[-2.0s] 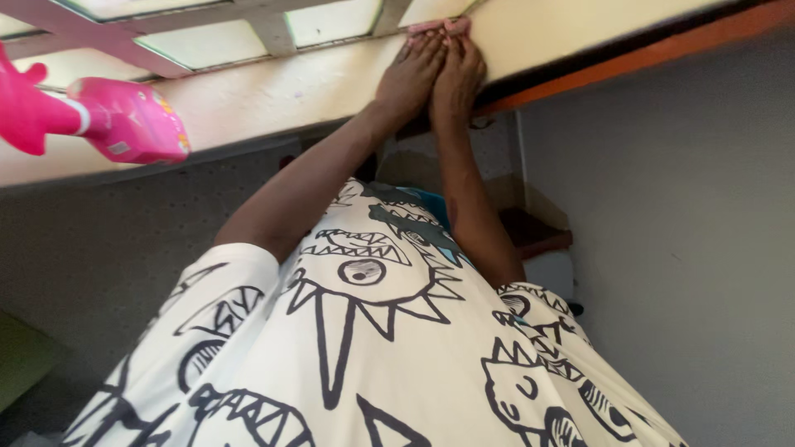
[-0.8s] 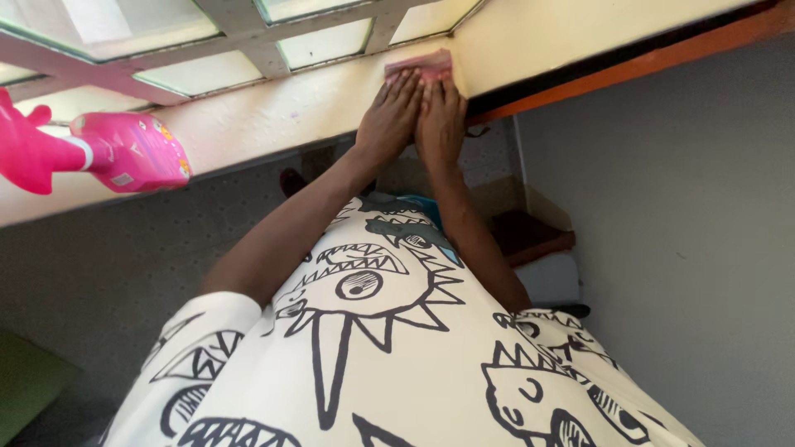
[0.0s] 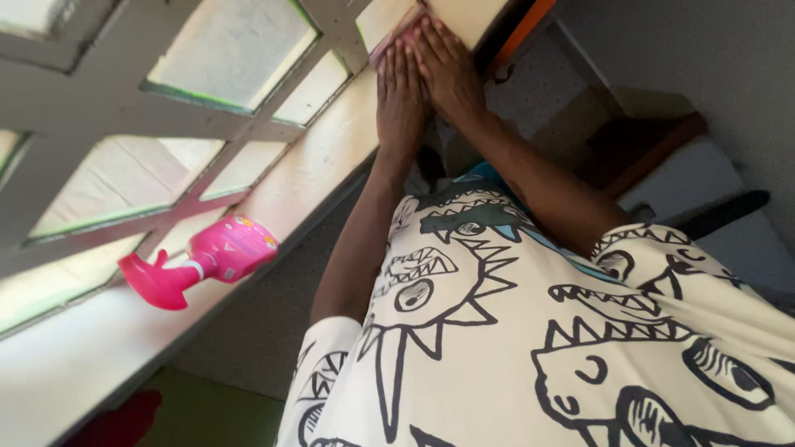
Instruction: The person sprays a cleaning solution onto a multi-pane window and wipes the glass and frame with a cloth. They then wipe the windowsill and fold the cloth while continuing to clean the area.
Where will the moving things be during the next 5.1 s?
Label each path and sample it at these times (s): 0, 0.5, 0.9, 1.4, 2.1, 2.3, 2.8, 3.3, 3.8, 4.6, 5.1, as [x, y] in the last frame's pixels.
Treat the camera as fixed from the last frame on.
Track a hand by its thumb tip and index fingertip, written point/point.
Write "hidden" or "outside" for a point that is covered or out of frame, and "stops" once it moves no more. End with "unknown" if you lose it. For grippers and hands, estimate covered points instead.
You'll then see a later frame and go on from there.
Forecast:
pink striped cloth: [401, 38] [415, 45] [412, 46] [396, 40] [400, 39] [395, 21] [394, 24] [406, 37] [414, 45] [401, 30] [401, 36]
left hand: [420, 86]/[408, 48] [419, 103]/[422, 70] [414, 102]/[417, 86] [396, 78]/[386, 54] [410, 81]/[393, 50] [405, 66]/[393, 36] [408, 65]/[393, 34] [403, 79]/[396, 45] [406, 86]/[407, 50] [405, 68]/[403, 29] [404, 71]/[398, 35]
right hand: [422, 64]/[421, 32] [474, 56]/[473, 49] [461, 45]/[462, 44] [443, 52]/[429, 43] [412, 70]/[410, 36] [409, 54]/[408, 20] [414, 52]/[409, 22] [424, 67]/[417, 35] [445, 67]/[426, 37] [428, 54]/[415, 28] [419, 63]/[407, 33]

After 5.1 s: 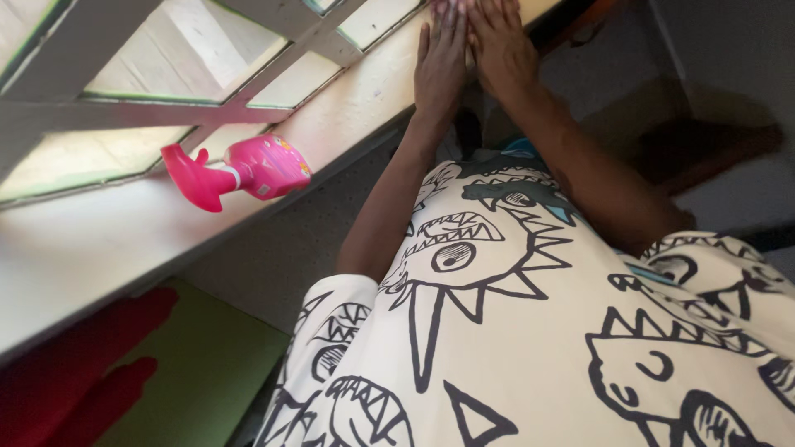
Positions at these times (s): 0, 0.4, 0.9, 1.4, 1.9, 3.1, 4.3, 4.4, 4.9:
pink striped cloth: [465, 6] outside [462, 0] [461, 31] [466, 37] [410, 45] [445, 25] [467, 2] [480, 2]
left hand: [458, 46]/[461, 5] [458, 49]/[454, 9] [451, 58]/[449, 16] [456, 79]/[452, 38] [468, 88]/[459, 48] [419, 91]/[407, 60] [441, 65]/[439, 27] [461, 48]/[462, 7] [475, 43]/[469, 9]
right hand: [476, 40]/[471, 5] [470, 33]/outside [470, 50]/[464, 13] [478, 68]/[467, 34] [480, 75]/[470, 40] [434, 83]/[416, 54] [463, 43]/[451, 18] [485, 22]/outside [482, 30]/[478, 0]

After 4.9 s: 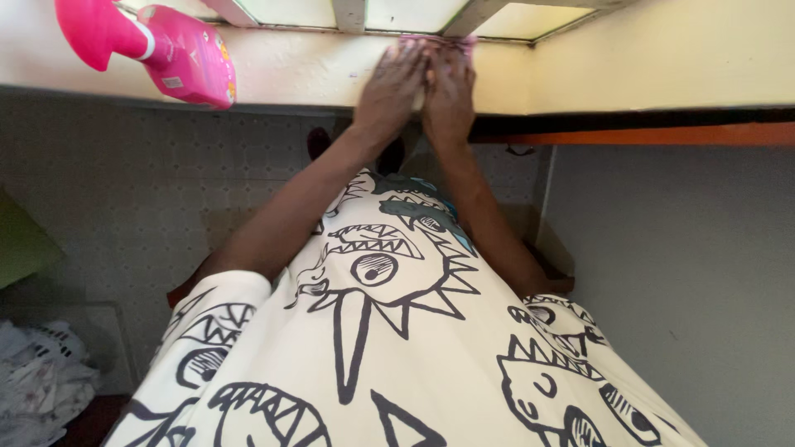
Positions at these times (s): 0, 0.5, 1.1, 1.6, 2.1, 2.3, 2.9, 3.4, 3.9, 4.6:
pink striped cloth: [435, 48] [405, 49] [472, 76] [458, 43] [419, 38] [427, 35] [388, 26] [406, 22] [386, 3] [373, 11]
left hand: [417, 78]/[425, 48] [391, 74]/[402, 49] [455, 105]/[463, 75] [439, 76]/[449, 45] [399, 70]/[410, 38] [406, 70]/[416, 36] [373, 63]/[384, 32] [381, 63]/[398, 31] [375, 50]/[394, 17] [348, 52]/[362, 20]
right hand: [427, 72]/[435, 46] [415, 75]/[412, 51] [462, 103]/[479, 74] [454, 69]/[465, 42] [424, 61]/[428, 35] [430, 54]/[435, 30] [387, 53]/[397, 24] [404, 40]/[420, 20] [397, 24]/[406, 7] [369, 40]/[383, 16]

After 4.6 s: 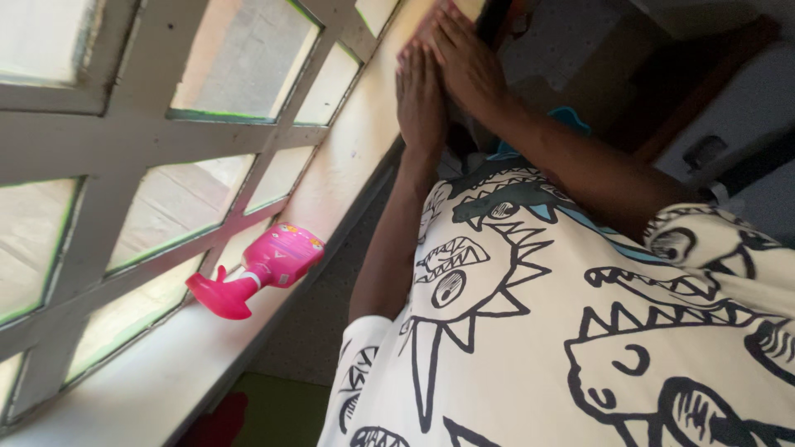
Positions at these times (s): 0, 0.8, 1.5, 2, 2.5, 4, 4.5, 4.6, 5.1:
pink striped cloth: [426, 29] [408, 56] [420, 31] [418, 54] hidden [416, 30] [411, 21] [417, 14] [430, 1]
left hand: [435, 77]/[425, 44] [405, 105]/[390, 77] [423, 87]/[409, 56] [412, 80]/[406, 46] [418, 83]/[402, 60] [429, 59]/[414, 30] [427, 66]/[408, 37] [439, 62]/[422, 28] [451, 50]/[431, 11]
right hand: [441, 51]/[436, 22] [403, 88]/[394, 63] [414, 58]/[413, 43] [419, 53]/[415, 42] [417, 61]/[414, 52] [434, 35]/[425, 17] [423, 44]/[412, 21] [431, 37]/[426, 8] [446, 25]/outside

